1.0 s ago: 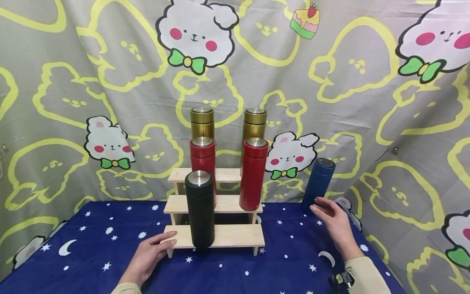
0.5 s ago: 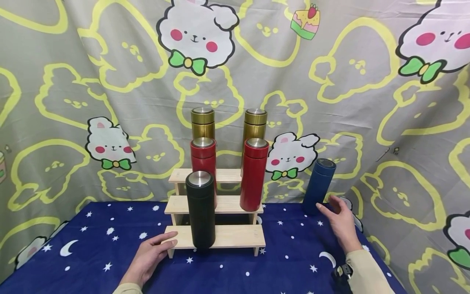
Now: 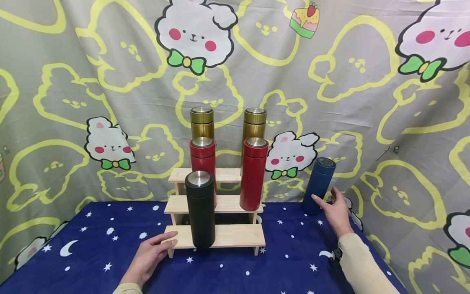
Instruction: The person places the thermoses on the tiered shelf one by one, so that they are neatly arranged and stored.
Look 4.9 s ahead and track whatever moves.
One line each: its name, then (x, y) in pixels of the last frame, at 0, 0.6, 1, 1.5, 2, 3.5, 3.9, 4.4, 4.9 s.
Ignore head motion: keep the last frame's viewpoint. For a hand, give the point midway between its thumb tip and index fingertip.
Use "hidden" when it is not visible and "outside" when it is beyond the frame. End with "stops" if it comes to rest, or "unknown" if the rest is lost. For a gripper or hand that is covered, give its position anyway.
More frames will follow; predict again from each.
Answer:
blue thermos: (319, 185) (319, 185) (319, 185) (319, 185) (320, 186) (312, 195) (308, 198) (306, 201) (303, 203)
right hand: (328, 192) (326, 187) (324, 189) (322, 188) (323, 189) (315, 197) (311, 200) (308, 201) (305, 204)

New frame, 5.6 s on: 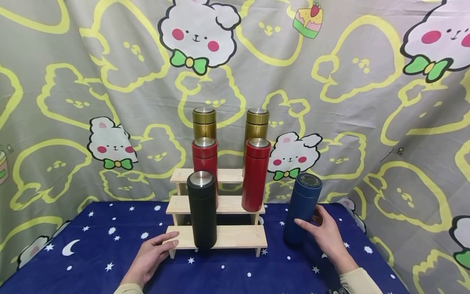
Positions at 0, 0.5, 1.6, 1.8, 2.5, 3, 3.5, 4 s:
blue thermos: (303, 208) (304, 209) (296, 210) (294, 211) (287, 208) (276, 208) (267, 208) (260, 210)
right hand: (304, 210) (305, 211) (296, 211) (294, 211) (287, 210) (276, 211) (267, 211) (260, 214)

